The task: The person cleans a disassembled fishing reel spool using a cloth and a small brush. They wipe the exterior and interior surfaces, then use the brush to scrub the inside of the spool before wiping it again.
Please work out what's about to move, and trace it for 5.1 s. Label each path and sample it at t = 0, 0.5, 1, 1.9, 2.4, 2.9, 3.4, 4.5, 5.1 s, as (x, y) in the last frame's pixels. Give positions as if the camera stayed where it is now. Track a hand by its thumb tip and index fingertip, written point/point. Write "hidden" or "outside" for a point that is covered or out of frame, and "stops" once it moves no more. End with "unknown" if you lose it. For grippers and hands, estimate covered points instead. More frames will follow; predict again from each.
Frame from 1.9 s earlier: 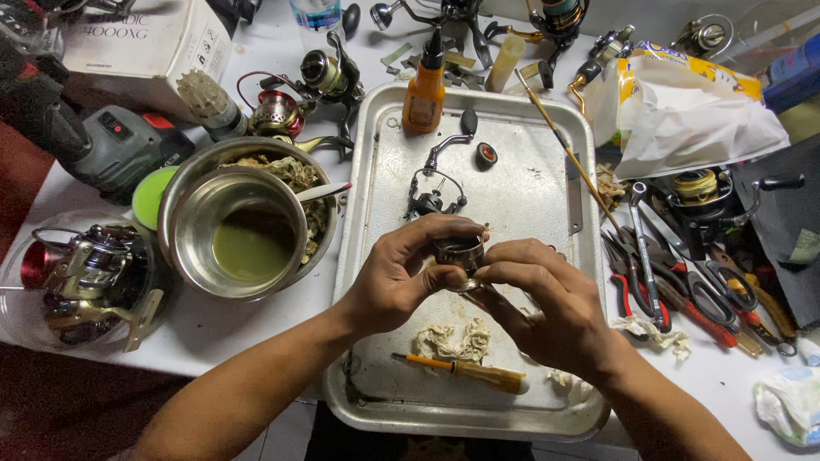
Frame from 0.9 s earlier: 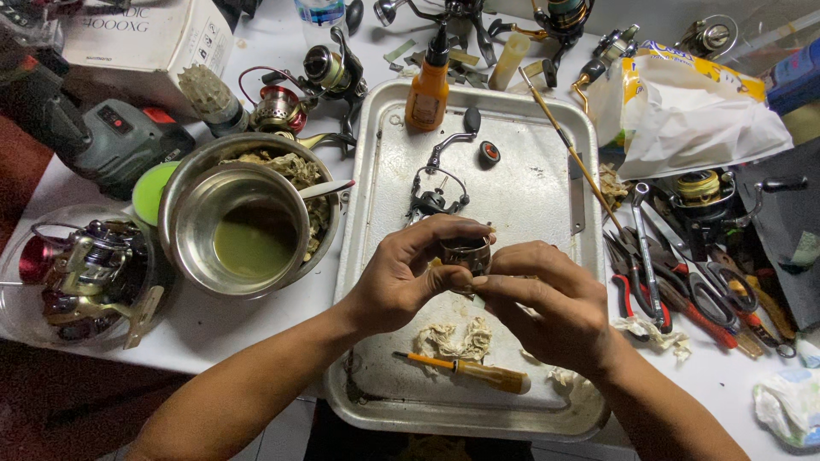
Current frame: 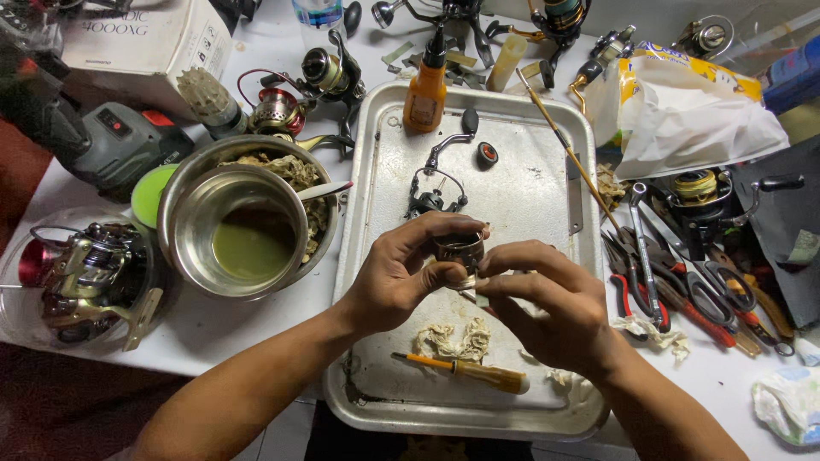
left hand: (465, 272)/(476, 227) (468, 277)/(478, 230) (468, 280)/(478, 229) (467, 282)/(476, 231) (470, 291)/(481, 238) stops
right hand: (482, 287)/(482, 292) (487, 284)/(485, 287) (488, 280)/(483, 280) (488, 290)/(483, 285) (496, 284)/(492, 284) (486, 301)/(492, 294) (488, 297)/(487, 294) (495, 294)/(494, 293) (496, 300)/(490, 296)

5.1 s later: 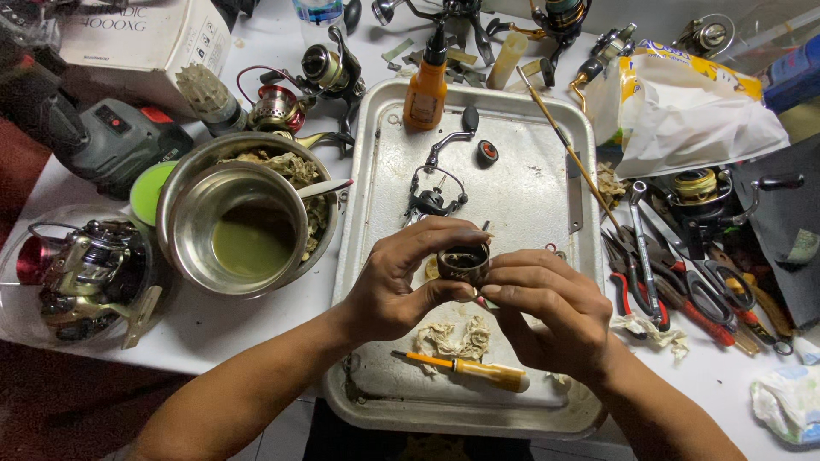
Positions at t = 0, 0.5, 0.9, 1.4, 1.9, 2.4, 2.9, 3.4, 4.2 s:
right hand: (496, 298)/(490, 295) (488, 290)/(484, 293) (486, 306)/(479, 306) (492, 293)/(490, 290) (493, 301)/(488, 295) (486, 285)/(481, 290) (487, 279)/(482, 284) (486, 290)/(481, 292) (496, 287)/(495, 284)

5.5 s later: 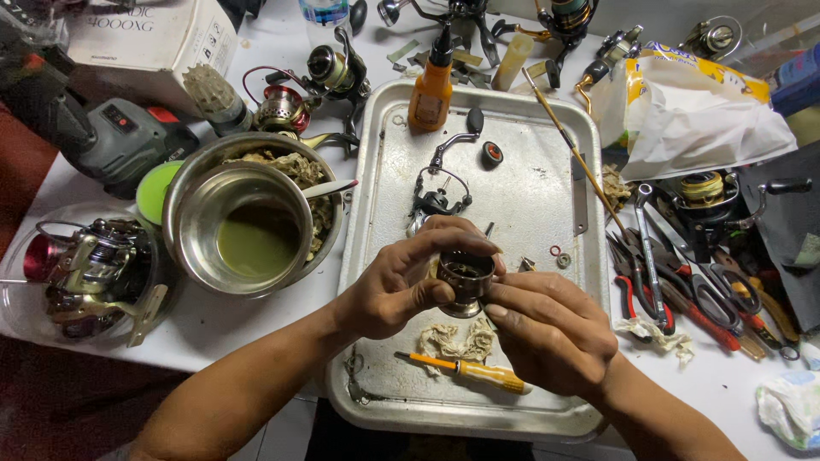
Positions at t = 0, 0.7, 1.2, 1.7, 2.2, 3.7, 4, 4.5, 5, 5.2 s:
small gray-green cleaning cloth scrap: hidden hidden hidden hidden hidden (503, 267) (496, 280) (484, 301) (523, 277) (512, 300)
left hand: (443, 292)/(485, 249) (463, 295)/(488, 253) (467, 289)/(484, 246) (472, 291)/(484, 245) (474, 291)/(483, 245) (468, 292)/(483, 234) (467, 290)/(476, 237) (466, 296)/(475, 232) (474, 298)/(473, 227) (476, 302)/(473, 228)
right hand: (499, 322)/(494, 309) (497, 320)/(488, 305) (482, 322)/(480, 305) (483, 321)/(480, 303) (483, 317)/(479, 299) (505, 270)/(507, 272) (494, 316)/(487, 300) (493, 303)/(491, 294) (547, 295)/(548, 286) (516, 301)/(518, 292)

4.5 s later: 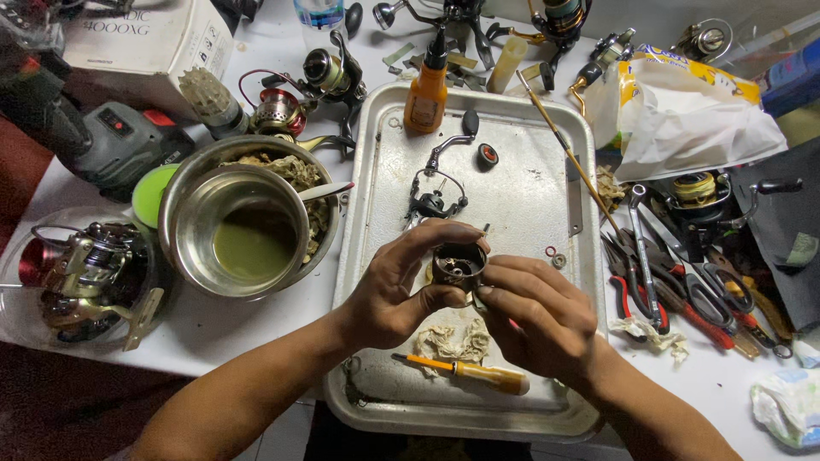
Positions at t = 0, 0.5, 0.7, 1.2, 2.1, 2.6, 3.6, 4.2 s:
small gray-green cleaning cloth scrap: (479, 302) (518, 279) (507, 301) (483, 299) hidden hidden hidden hidden
left hand: (462, 298)/(470, 234) (469, 299)/(468, 229) (472, 304)/(468, 230) (466, 294)/(472, 235) (468, 272)/(470, 239) stops
right hand: (489, 304)/(486, 296) (541, 296)/(542, 287) (511, 303)/(513, 293) (481, 300)/(484, 286) (478, 299)/(474, 284) (477, 301)/(479, 286) (478, 306)/(474, 291) (473, 318)/(472, 300)

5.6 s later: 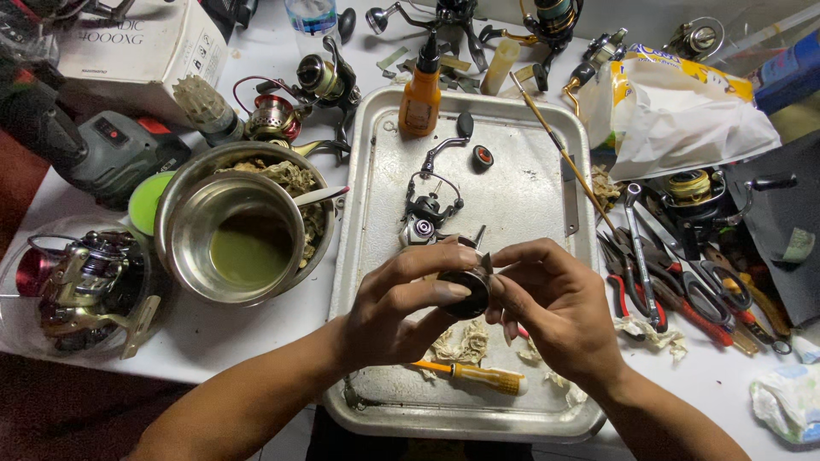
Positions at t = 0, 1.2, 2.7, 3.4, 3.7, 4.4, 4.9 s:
left hand: (460, 313)/(455, 291) (464, 274)/(489, 246) (470, 285)/(489, 251) (468, 281)/(484, 245) (475, 293)/(485, 250) (485, 297)/(481, 237) (478, 291)/(475, 229)
right hand: (491, 284)/(491, 267) (502, 272)/(504, 247) (492, 273)/(481, 262) (488, 265)/(492, 256) (487, 267)/(488, 266) stops

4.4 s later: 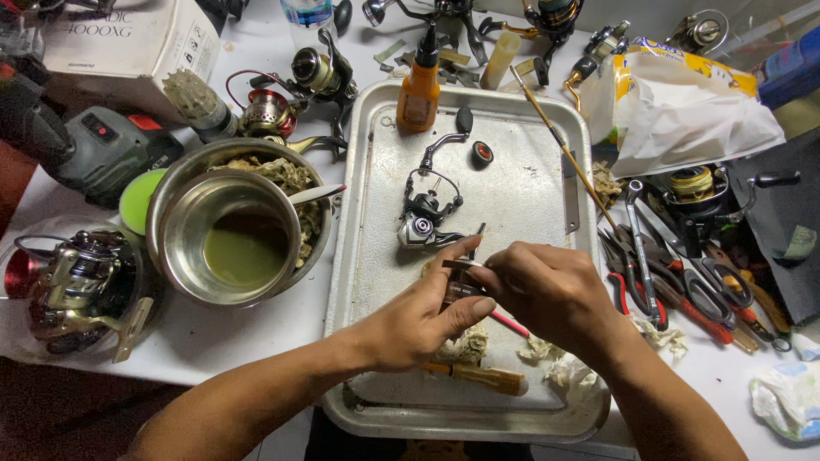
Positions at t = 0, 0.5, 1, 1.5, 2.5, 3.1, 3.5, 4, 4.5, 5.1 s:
left hand: (484, 299)/(480, 237) (478, 293)/(474, 228) (475, 294)/(467, 222) (487, 312)/(449, 214) (468, 289)/(448, 207) (475, 295)/(449, 207) (471, 293)/(455, 209) (468, 300)/(464, 223) stops
right hand: (484, 267)/(492, 275) (488, 268)/(487, 272) (482, 267)/(485, 274) (470, 280)/(501, 284) (480, 272)/(483, 260) (480, 272)/(492, 273) (479, 271)/(492, 269) (482, 260)/(481, 262) (478, 266)/(478, 263) (484, 260)/(491, 269)

